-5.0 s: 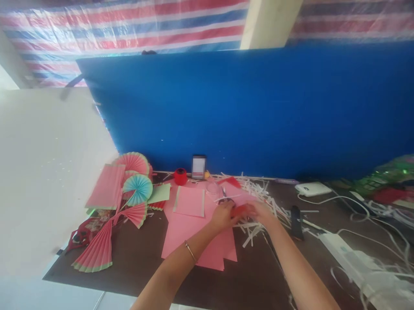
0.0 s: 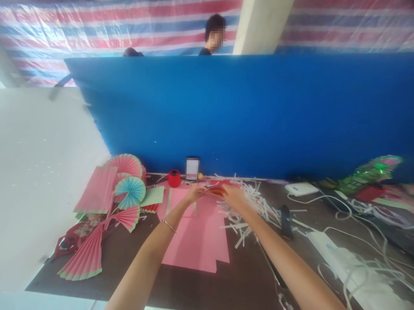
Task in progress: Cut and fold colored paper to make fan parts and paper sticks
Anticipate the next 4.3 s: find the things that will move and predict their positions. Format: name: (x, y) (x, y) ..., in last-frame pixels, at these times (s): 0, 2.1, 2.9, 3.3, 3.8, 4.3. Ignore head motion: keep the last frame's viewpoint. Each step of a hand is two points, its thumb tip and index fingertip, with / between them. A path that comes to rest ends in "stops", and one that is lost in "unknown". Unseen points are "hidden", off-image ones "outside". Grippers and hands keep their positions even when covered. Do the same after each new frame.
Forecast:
yellow paper sheet: hidden (216, 176) (191, 215) stops
pink paper sheet: (219, 185) (241, 197) (242, 203) stops
right hand: (223, 191)/(222, 190) (229, 190)/(225, 187) (199, 236)/(194, 237) (200, 231)/(200, 233) (200, 227)/(204, 232) (200, 226)/(204, 232)

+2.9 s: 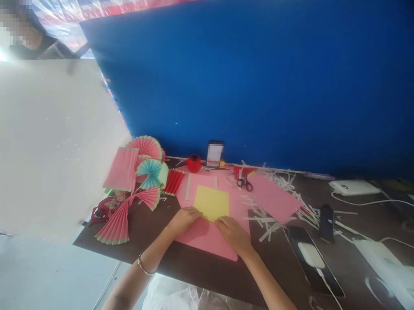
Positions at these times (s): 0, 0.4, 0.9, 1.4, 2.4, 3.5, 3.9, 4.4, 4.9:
left hand: (197, 219)/(203, 217) (194, 212)/(197, 213) (195, 209)/(194, 211) (194, 208)/(194, 210) (197, 221)/(204, 213) (193, 223)/(200, 211) (195, 215)/(198, 212) (198, 210)/(198, 210) (199, 206)/(195, 208)
right hand: (220, 225)/(215, 224) (221, 220)/(221, 221) (222, 216)/(225, 222) (222, 215)/(225, 221) (223, 216)/(222, 216) (224, 237)/(223, 221) (222, 222)/(220, 221) (223, 217)/(223, 220) (223, 214)/(227, 220)

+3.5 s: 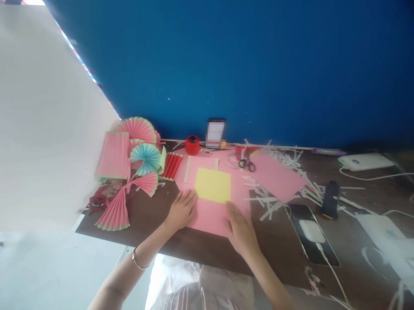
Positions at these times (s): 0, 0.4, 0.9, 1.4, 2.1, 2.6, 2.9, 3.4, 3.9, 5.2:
yellow paper sheet: (213, 185) (213, 185) (213, 184) (214, 184) (214, 182) (214, 184) (214, 184) (214, 183) (214, 199) (220, 204)
left hand: (194, 207)/(200, 195) (195, 199)/(199, 196) (198, 194)/(199, 193) (200, 190)/(195, 192) (200, 204)/(207, 193) (202, 208)/(205, 192) (202, 205)/(205, 192) (207, 195)/(209, 196) (211, 191)/(212, 195) (203, 188)/(205, 192)
right hand: (225, 218)/(224, 203) (223, 204)/(221, 202) (224, 199)/(224, 202) (224, 196)/(228, 202) (216, 199)/(214, 189) (216, 211)/(215, 198) (226, 213)/(224, 201) (220, 199)/(217, 201) (225, 197)/(228, 206) (240, 191)/(234, 193)

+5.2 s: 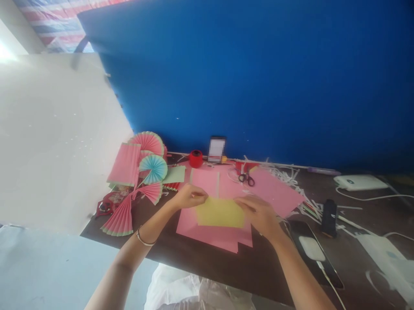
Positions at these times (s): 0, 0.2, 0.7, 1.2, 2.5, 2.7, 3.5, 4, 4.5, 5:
yellow paper sheet: (221, 213) (233, 211) (220, 211) (217, 212) (216, 211) (215, 207) (222, 217) (229, 218) (221, 207) (221, 214)
left hand: (205, 197)/(206, 201) (196, 194)/(197, 196) (212, 191)/(213, 192) (208, 190)/(210, 190) (208, 194)/(210, 198) (205, 192)/(207, 196) (214, 204)/(216, 208) (204, 206)/(208, 208) (204, 202)/(205, 191) (209, 197)/(210, 197)
right hand: (238, 201)/(233, 203) (256, 200)/(251, 200) (243, 200)/(237, 199) (239, 201)/(237, 198) (242, 205)/(242, 213) (239, 203)/(234, 201) (231, 207)/(226, 209) (243, 209)/(238, 210) (242, 209)/(239, 210) (237, 208)/(232, 210)

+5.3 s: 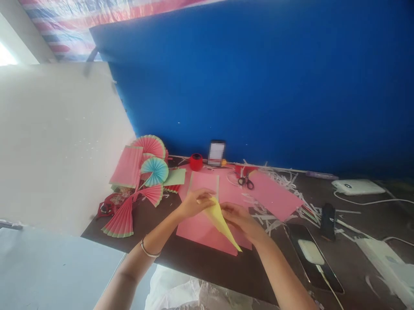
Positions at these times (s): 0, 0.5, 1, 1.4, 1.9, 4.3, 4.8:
yellow paper sheet: (221, 220) (208, 224) (212, 194) (210, 200) (208, 212) (201, 188) (201, 188)
black-handled scissors: (245, 179) (245, 179) (245, 179) (245, 179) (245, 179) (255, 180) (235, 193)
left hand: (214, 202)/(216, 194) (215, 201)/(219, 192) (200, 198)/(198, 184) (205, 202)/(202, 194) (206, 196)/(205, 182) (191, 190)/(192, 185) (192, 191)/(191, 185)
right hand: (221, 211)/(215, 207) (219, 211)/(217, 210) (229, 217)/(222, 211) (229, 201)/(233, 192) (221, 196)/(220, 197) (250, 179)/(253, 183) (234, 193)/(237, 190)

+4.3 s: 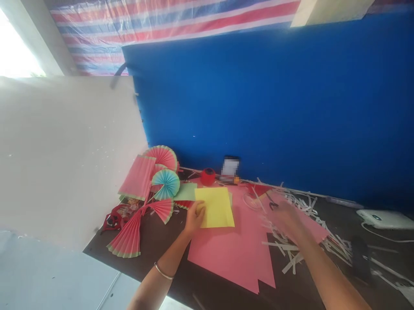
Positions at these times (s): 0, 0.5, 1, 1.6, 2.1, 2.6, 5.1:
yellow paper sheet: (214, 208) (214, 207) (208, 201) (214, 206) stops
black-handled scissors: (272, 203) (252, 216) (250, 235) (244, 233) (243, 233) (243, 232) hidden
left hand: (203, 209)/(205, 203) (205, 210)/(203, 203) (204, 206)/(197, 199) (208, 214)/(203, 204) stops
right hand: (267, 202)/(269, 206) (251, 217)/(252, 212) (244, 233)/(250, 241) (242, 231)/(242, 240) stops

